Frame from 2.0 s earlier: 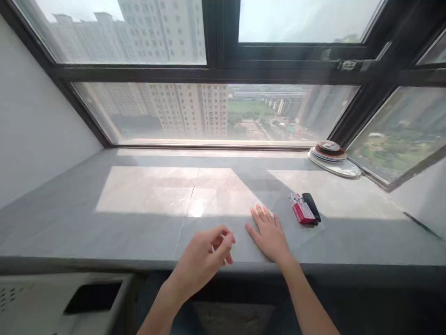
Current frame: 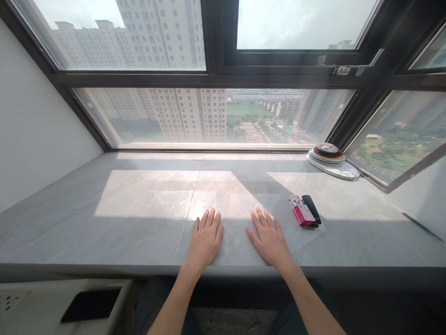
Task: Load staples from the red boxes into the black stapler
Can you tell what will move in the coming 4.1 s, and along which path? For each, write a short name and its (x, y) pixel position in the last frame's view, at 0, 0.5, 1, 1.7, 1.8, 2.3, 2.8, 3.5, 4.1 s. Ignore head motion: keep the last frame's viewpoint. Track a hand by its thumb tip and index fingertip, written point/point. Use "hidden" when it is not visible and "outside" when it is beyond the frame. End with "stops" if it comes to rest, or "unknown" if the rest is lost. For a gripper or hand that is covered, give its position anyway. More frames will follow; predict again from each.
black stapler: (311, 209) (311, 209) (311, 209) (300, 209) (284, 211) (239, 217) (249, 222) stops
red staple box: (304, 214) (304, 214) (304, 214) (293, 214) (277, 216) (221, 217) (189, 207) (187, 210) (187, 210)
red staple box: hidden hidden hidden hidden hidden hidden (210, 225) (213, 223) (225, 236)
small white box: (295, 201) (295, 201) (295, 201) (286, 201) (271, 202) (219, 205) stops
left hand: (221, 228)/(222, 213) (221, 228)/(222, 213) (222, 229)/(223, 213) (222, 229)/(222, 214) (222, 228)/(222, 214) (227, 215)/(216, 203) (193, 208)/(187, 201) (217, 224)/(213, 214) (230, 239)/(228, 228)

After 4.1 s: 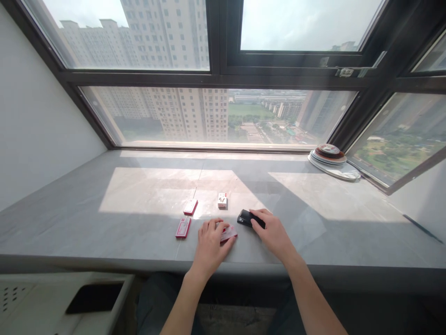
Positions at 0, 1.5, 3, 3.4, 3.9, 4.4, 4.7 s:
black stapler: (250, 220) (248, 222) (248, 222) (249, 222) (232, 223) (240, 219) (241, 220)
red staple box: (227, 234) (239, 237) (238, 238) (241, 238) (241, 238) (204, 228) (192, 223)
left hand: (232, 236)/(231, 225) (227, 245)/(229, 235) (226, 235)/(225, 244) (231, 235)/(231, 231) (234, 236)/(231, 237) (212, 228)/(207, 231) (196, 222)/(193, 218)
right hand: (255, 220)/(249, 212) (249, 223)/(247, 226) (251, 234)/(253, 243) (270, 223)/(269, 215) (230, 224)/(231, 220) (239, 219)/(238, 214) (240, 218)/(240, 215)

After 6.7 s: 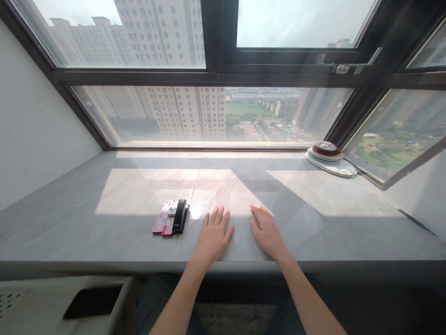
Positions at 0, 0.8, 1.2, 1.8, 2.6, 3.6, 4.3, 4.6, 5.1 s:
black stapler: (180, 216) (180, 216) (180, 216) (180, 216) (180, 216) (178, 215) (234, 214) (240, 209) (247, 209)
red staple box: (168, 227) (168, 227) (168, 227) (168, 227) (168, 227) (168, 227) (168, 227) (168, 227) (198, 227)
left hand: (230, 226)/(232, 212) (230, 228)/(233, 213) (230, 228)/(232, 215) (229, 227)/(232, 215) (230, 228)/(229, 213) (223, 255)/(227, 231) (236, 235)/(238, 218) (235, 233)/(234, 214) (198, 230)/(189, 213)

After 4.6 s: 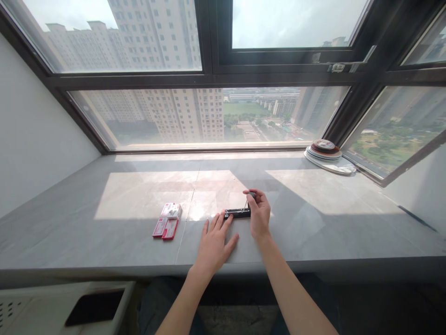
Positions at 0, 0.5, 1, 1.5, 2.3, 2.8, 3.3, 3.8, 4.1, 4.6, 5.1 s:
red staple box: (170, 229) (198, 229) (228, 228) (238, 227) (227, 222) (232, 225) (236, 228) (237, 235) (239, 233) (244, 233) (239, 233)
left hand: (235, 235)/(234, 216) (199, 233)/(189, 216) (220, 240)/(230, 237) (238, 236)/(237, 227) (232, 238)/(229, 221) (228, 230)/(228, 222) (229, 232)/(232, 223) (228, 238)/(233, 225) (236, 241)/(234, 232) stops
right hand: (251, 198)/(250, 193) (287, 219)/(277, 213) (245, 232)/(243, 235) (250, 226)/(251, 227) (249, 230)/(251, 232) (249, 228)/(249, 232) (250, 230)/(246, 232) (249, 230)/(250, 239) (247, 230)/(250, 236) (254, 228)/(255, 230) (248, 230)/(246, 231)

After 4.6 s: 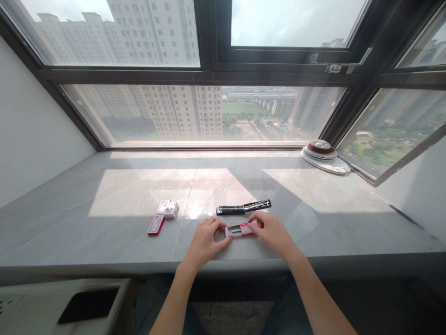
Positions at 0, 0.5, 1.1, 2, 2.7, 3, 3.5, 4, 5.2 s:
black stapler: (243, 207) (243, 207) (243, 207) (242, 211) (239, 217) (242, 217) (235, 216) (234, 216) (240, 220)
red staple box: (240, 230) (231, 231) (236, 232) (230, 235) stops
left hand: (230, 237)/(228, 230) (229, 237)/(228, 230) (229, 237)/(228, 229) (225, 220)/(224, 213) (225, 226)/(224, 218) (225, 225)/(224, 218) (225, 226)/(224, 218) (217, 229)/(229, 214) (162, 225)/(150, 220)
right hand: (250, 225)/(251, 227) (244, 227)/(242, 228) (252, 229)/(251, 228) (236, 225)/(234, 224) (232, 219)/(232, 216) (241, 226)/(239, 224) (242, 212)/(243, 208) (236, 216)/(237, 213) (244, 216)/(247, 217)

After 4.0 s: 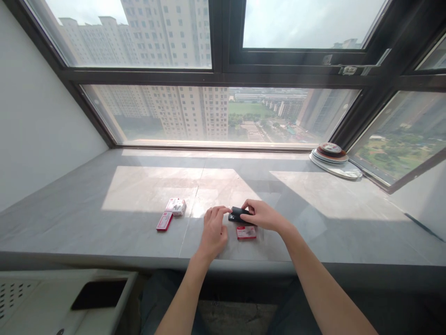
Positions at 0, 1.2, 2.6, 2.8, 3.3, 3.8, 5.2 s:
black stapler: (241, 217) (248, 221) (248, 225) (248, 225) (248, 224) (248, 224) (297, 211)
red staple box: (171, 205) (171, 205) (171, 205) (171, 206) (193, 234) (241, 230) (293, 218)
red staple box: (164, 221) (165, 220) (239, 231) (239, 231) (239, 231) hidden hidden
small white box: (179, 207) (179, 207) (179, 207) (179, 207) (179, 207) (179, 207) (285, 202)
left hand: (225, 228)/(237, 215) (172, 222)/(160, 216) (229, 222)/(230, 206) (179, 200)/(183, 192) (198, 241)/(195, 225) (250, 247)/(246, 219) (287, 201)/(279, 200)
right hand: (244, 217)/(245, 214) (253, 218)/(254, 219) (250, 226)/(251, 227) (250, 226)/(251, 228) (249, 226)/(251, 228) (251, 225)/(250, 224) (295, 231)/(291, 221)

